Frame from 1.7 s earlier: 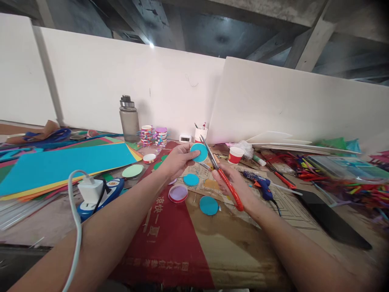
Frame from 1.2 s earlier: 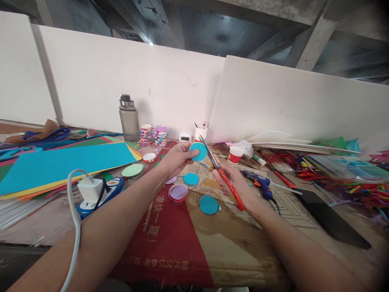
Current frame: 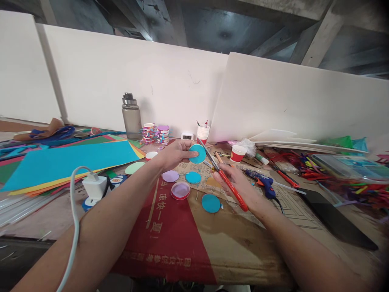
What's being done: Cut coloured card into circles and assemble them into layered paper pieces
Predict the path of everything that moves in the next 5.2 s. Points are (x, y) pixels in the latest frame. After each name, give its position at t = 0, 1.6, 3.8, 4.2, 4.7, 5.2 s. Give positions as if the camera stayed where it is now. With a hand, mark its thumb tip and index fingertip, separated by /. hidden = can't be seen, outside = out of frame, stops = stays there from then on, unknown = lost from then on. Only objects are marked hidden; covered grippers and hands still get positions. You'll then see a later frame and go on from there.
teal card circle with white backing: (197, 153) (201, 162) (188, 141) (200, 149) (204, 151) (205, 152)
red-handled scissors: (222, 174) (238, 162) (220, 179) (224, 175) stops
left hand: (202, 155)/(201, 154) (205, 164)/(202, 165) (192, 138)/(188, 140) (205, 146)/(199, 151) (208, 148)/(202, 152) (209, 149)/(204, 153)
right hand: (209, 176)/(218, 181) (222, 163)/(223, 159) (209, 180)/(216, 185) (210, 173)/(212, 178) (213, 169)/(210, 170) (213, 168)/(209, 169)

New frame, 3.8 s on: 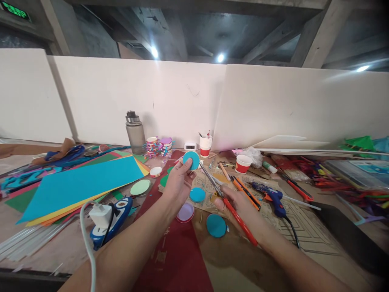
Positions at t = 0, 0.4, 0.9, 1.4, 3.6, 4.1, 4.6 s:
teal card circle with white backing: (191, 161) (203, 170) (207, 172) (208, 174) stops
red-handled scissors: (226, 200) (229, 196) (229, 194) (229, 194) hidden (232, 194) (231, 195)
left hand: (194, 158)/(190, 159) (208, 168)/(202, 171) (211, 171)/(206, 172) (212, 172)/(208, 173) (212, 173)/(205, 175) stops
right hand: (215, 202)/(222, 206) (215, 196)/(217, 199) (218, 191)/(214, 191) (217, 190)/(214, 189) unknown

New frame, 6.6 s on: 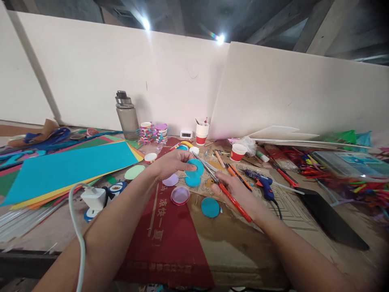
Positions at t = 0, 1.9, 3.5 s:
teal card circle with white backing: (195, 169) (211, 179) (202, 157)
red-handled scissors: (221, 185) (231, 172) (223, 180)
left hand: (200, 170)/(196, 168) (215, 183)/(209, 181) (206, 155)/(200, 156)
right hand: (210, 187)/(214, 191) (214, 176)/(222, 167) (212, 178)/(211, 178)

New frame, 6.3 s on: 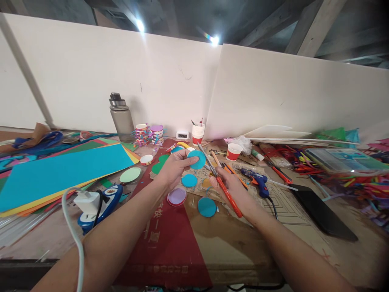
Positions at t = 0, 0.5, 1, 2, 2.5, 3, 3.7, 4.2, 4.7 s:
teal card circle with white backing: (196, 160) (195, 160) (194, 159) (192, 164) (190, 165) (193, 166) (196, 168) (196, 169) (202, 171)
red-handled scissors: (218, 179) (218, 180) (218, 180) (217, 183) (216, 183) (218, 181) (219, 182) (218, 183) (229, 168)
left hand: (202, 158)/(195, 159) (202, 158)/(196, 158) (200, 159)/(194, 159) (197, 167)/(191, 164) (196, 167)/(190, 165) (197, 170)/(191, 166) (201, 171)/(192, 167) (202, 171)/(196, 169) (207, 173)/(202, 172)
right hand: (208, 180)/(215, 184) (208, 181)/(215, 184) (208, 182)/(218, 187) (206, 184)/(216, 189) (206, 185)/(214, 188) (207, 183)/(216, 186) (208, 184)/(211, 185) (206, 184)/(217, 187) (214, 173)/(219, 169)

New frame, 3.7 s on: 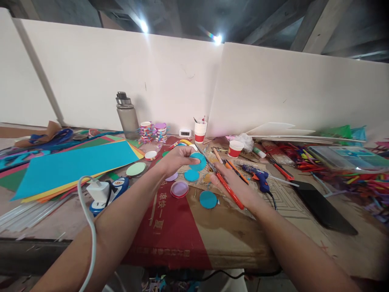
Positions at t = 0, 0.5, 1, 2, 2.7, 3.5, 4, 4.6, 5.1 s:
teal card circle with white backing: (198, 161) (197, 163) (203, 164) (213, 165) (200, 153) stops
red-handled scissors: (219, 175) (218, 176) (229, 162) (238, 162) (224, 168) (220, 171) stops
left hand: (202, 164)/(194, 161) (203, 165)/(197, 163) (208, 166)/(203, 165) (220, 165)/(216, 164) (206, 151)/(201, 151) stops
right hand: (208, 176)/(211, 179) (207, 177)/(217, 180) (215, 166)/(220, 163) (220, 162)/(229, 158) (212, 167)/(212, 168) (207, 173)/(210, 173) (208, 172)/(214, 176) stops

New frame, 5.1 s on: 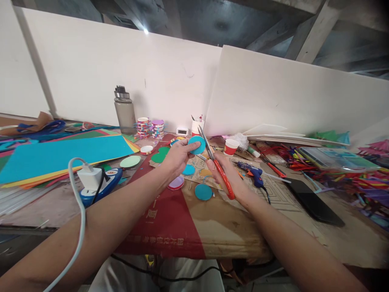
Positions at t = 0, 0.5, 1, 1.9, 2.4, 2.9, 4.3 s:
teal card circle with white backing: (196, 145) (196, 144) (198, 146) (196, 147) (195, 148) (192, 149) (211, 158)
red-handled scissors: (215, 161) (216, 162) (216, 161) (215, 161) (215, 162) (215, 165) (235, 156)
left hand: (204, 143)/(200, 144) (204, 143)/(198, 143) (205, 147)/(202, 146) (203, 148)/(199, 148) (202, 150)/(197, 148) (198, 151)/(196, 149) (218, 159)/(212, 160)
right hand: (204, 163)/(209, 168) (205, 162)/(213, 169) (206, 162)/(210, 167) (206, 163)/(208, 166) (206, 165)/(214, 169) (205, 168)/(216, 172) (216, 155)/(221, 149)

